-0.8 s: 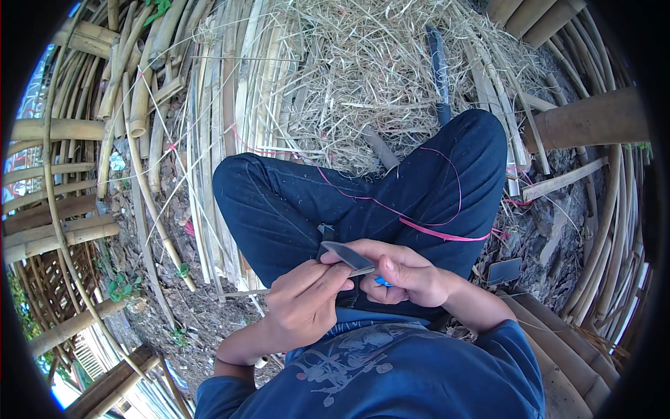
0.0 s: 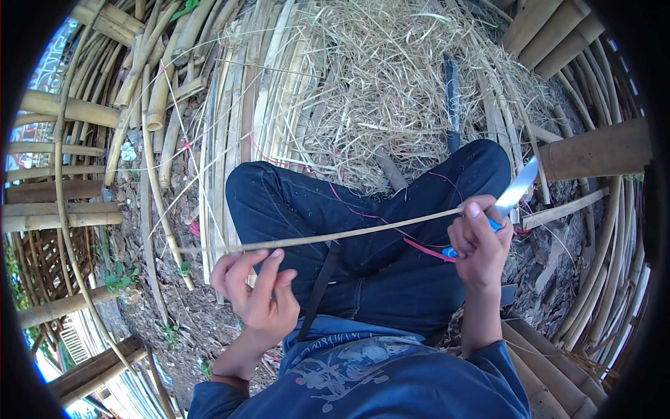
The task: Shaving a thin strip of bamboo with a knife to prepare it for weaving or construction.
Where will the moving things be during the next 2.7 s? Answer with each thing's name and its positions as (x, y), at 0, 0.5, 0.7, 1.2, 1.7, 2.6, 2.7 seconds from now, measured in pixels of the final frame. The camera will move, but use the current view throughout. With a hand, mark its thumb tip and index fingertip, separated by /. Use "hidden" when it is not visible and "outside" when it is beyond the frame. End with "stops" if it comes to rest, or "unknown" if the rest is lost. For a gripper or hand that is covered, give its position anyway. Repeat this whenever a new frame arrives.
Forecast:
thin bamboo strip: (325, 238) (230, 203) (117, 36) (427, 199) (344, 302) (382, 260) (382, 260)
knife with blue handle: (500, 212) (408, 272) (437, 241) (519, 181) (381, 262) (424, 241) (424, 242)
left hand: (296, 264)/(285, 245) (160, 165)/(175, 148) (142, 153)/(163, 141) (273, 277)/(281, 279) (379, 242)/(393, 237) (366, 276)/(372, 259) (365, 275)/(371, 259)
right hand: (471, 208)/(461, 211) (381, 272)/(380, 260) (403, 241)/(400, 229) (513, 161)/(487, 151) (363, 275)/(339, 280) (448, 237)/(405, 231) (446, 238)/(403, 234)

